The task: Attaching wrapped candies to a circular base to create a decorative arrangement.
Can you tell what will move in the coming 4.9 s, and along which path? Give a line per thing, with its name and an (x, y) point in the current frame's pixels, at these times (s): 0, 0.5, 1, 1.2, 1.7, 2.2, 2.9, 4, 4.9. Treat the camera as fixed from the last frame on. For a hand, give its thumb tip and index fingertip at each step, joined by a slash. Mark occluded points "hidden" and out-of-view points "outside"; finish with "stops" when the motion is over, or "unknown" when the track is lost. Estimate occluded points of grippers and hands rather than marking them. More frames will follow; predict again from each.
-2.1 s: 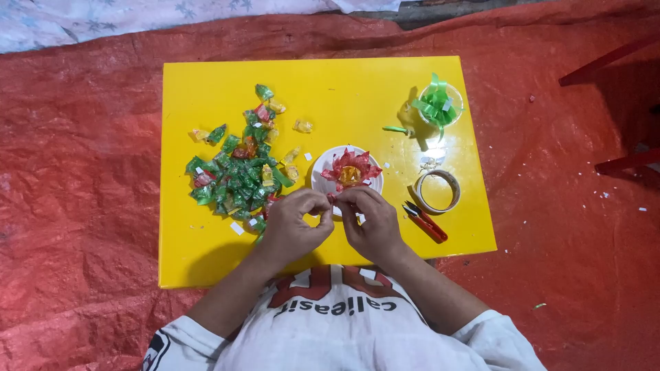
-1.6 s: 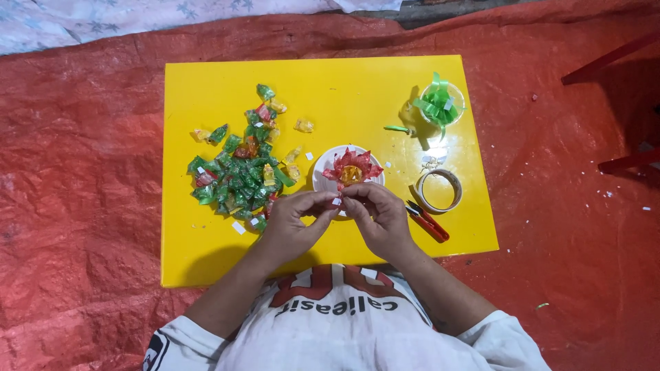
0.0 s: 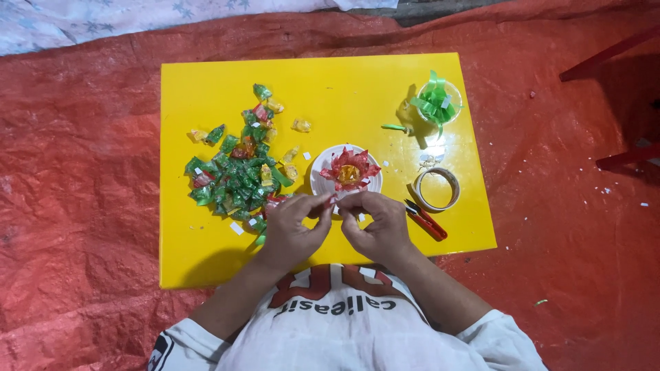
left hand: (330, 211)/(330, 193) (328, 212)/(329, 194) (331, 215)/(334, 198) (332, 218)/(335, 205) (331, 215)/(333, 205) (327, 213)/(337, 199) (326, 211)/(330, 203) stops
right hand: (345, 213)/(345, 204) (343, 209)/(342, 196) (348, 209)/(347, 200) (351, 213)/(349, 208) (344, 206)/(341, 205) (355, 193)/(349, 197) (348, 211)/(348, 196) (347, 214)/(346, 202) (342, 220)/(345, 199)

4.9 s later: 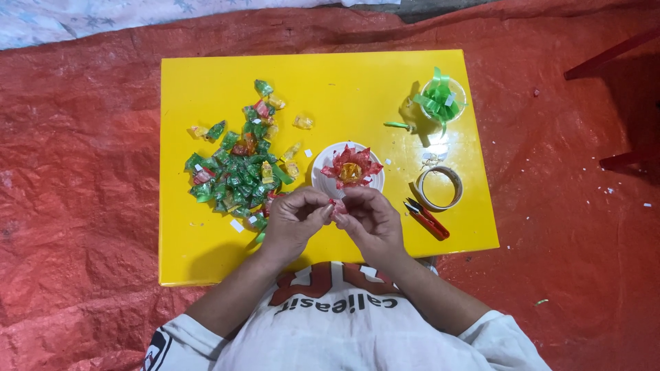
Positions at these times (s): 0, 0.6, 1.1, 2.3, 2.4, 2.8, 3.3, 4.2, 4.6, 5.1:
red wrapped candy: (337, 206) (337, 204) (339, 206) (349, 201) (349, 201) (347, 207) (343, 201) (344, 200) (356, 193) (393, 187)
left hand: (328, 209)/(330, 206) (333, 209)/(334, 205) (332, 207)/(333, 207) (338, 209)/(340, 195) (337, 211)/(341, 197) (335, 217)/(336, 209) (332, 206)/(334, 201) stops
right hand: (342, 219)/(345, 197) (341, 218)/(342, 203) (341, 219)/(342, 206) (357, 204)/(356, 198) (356, 205)/(355, 198) (353, 210)/(351, 204) (350, 212)/(351, 203) (352, 208)/(354, 199) (367, 196)/(368, 187) (402, 197)/(402, 188)

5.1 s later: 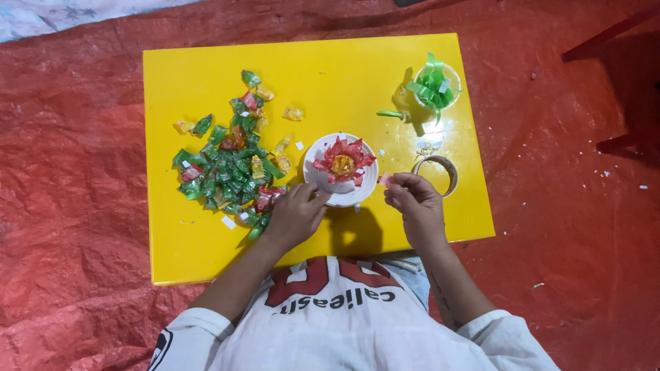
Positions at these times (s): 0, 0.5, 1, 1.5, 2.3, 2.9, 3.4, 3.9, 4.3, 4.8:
red wrapped candy: (386, 180) (372, 207) (365, 208) (370, 205) stops
left hand: (322, 210)/(327, 194) (341, 209)/(338, 192) (340, 207)/(329, 183) (349, 199)/(350, 155) (353, 185)/(353, 156) (351, 186)/(331, 147) (352, 184)/(339, 146) (350, 181)/(346, 155) (350, 182)/(345, 156) (340, 198)/(325, 143)
right hand: (396, 189)/(396, 180) (374, 210)/(375, 204) (366, 205)/(373, 198) (360, 191)/(366, 178) (367, 177)/(362, 171) (369, 176)/(367, 175) (366, 175)/(365, 174) (366, 175)/(367, 173) stops

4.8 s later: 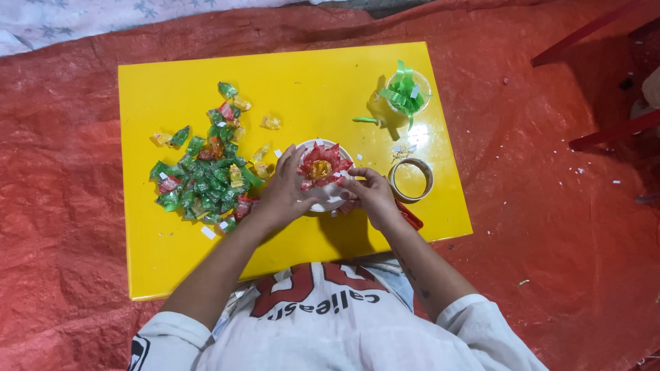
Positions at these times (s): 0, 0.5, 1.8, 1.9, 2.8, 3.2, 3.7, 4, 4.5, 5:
red wrapped candy: (346, 206) (346, 206) (349, 199) (342, 203) (336, 215) (334, 198) (328, 190) stops
left hand: (318, 201)/(300, 148) (308, 193)/(306, 156) (314, 211)/(300, 174) (321, 216)/(318, 191) (324, 228)/(324, 215) (300, 197)/(291, 151) (322, 198)/(319, 143) (322, 195)/(318, 143) stops
right hand: (344, 180)/(347, 173) (358, 202)/(364, 193) (353, 206)/(354, 199) (347, 210)/(348, 204) (340, 224)/(338, 213) (339, 204)/(339, 200) (332, 196)/(331, 196) (330, 195)/(330, 194) (328, 194)/(330, 191) (338, 196)/(336, 192)

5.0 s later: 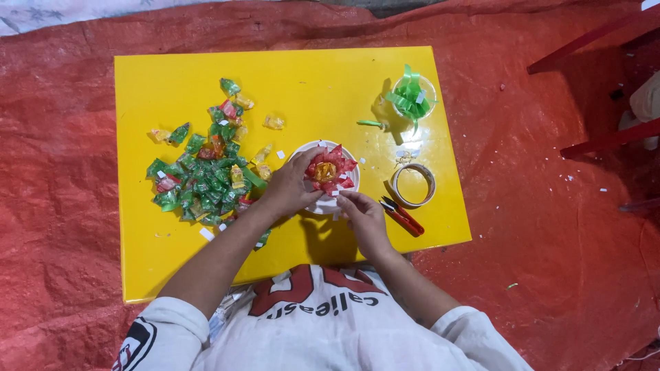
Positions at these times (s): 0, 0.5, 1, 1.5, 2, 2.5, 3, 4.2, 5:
red wrapped candy: hidden hidden hidden hidden hidden hidden hidden (253, 207) (265, 219)
left hand: (325, 195)/(320, 149) (325, 195)/(319, 148) (326, 194)/(321, 149) (323, 196)/(319, 140) (322, 196)/(321, 147) (323, 194)/(321, 148) (322, 196)/(314, 143) (255, 217)/(250, 210) (265, 223)/(262, 216)
right hand: (340, 200)/(337, 196) (335, 195)/(333, 192) (342, 191)/(337, 191) (341, 196)/(336, 198) (341, 194)/(334, 195) (339, 192)/(333, 192) (343, 199)/(336, 195) (325, 231)/(326, 224) (275, 224)/(271, 215)

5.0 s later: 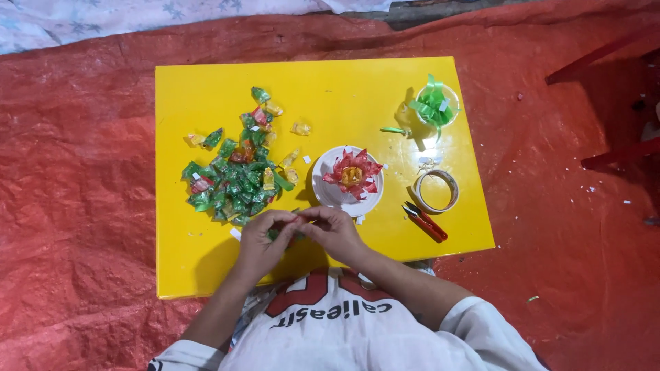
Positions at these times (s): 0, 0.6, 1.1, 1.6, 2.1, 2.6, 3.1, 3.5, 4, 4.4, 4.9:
red wrapped candy: (298, 220) (340, 209) (326, 213) (338, 220) (354, 226) (375, 211) (376, 205) (367, 201) (364, 199) stops
left hand: (295, 225)/(292, 218) (274, 213)/(271, 193) (321, 216)/(324, 209) (323, 215)/(320, 192) (317, 208)/(318, 208) (349, 221)/(348, 218) (349, 232)/(343, 217) (338, 212)/(320, 156) (342, 212)/(344, 166) (344, 212)/(349, 164) (345, 208)/(347, 165)
right hand: (303, 226)/(299, 217) (343, 216)/(341, 204) (341, 225)/(332, 216) (346, 228)/(340, 218) (361, 235)/(356, 226) (383, 220)/(381, 212) (384, 210)/(381, 207) (375, 206)/(374, 206) (374, 202)/(370, 202) stops

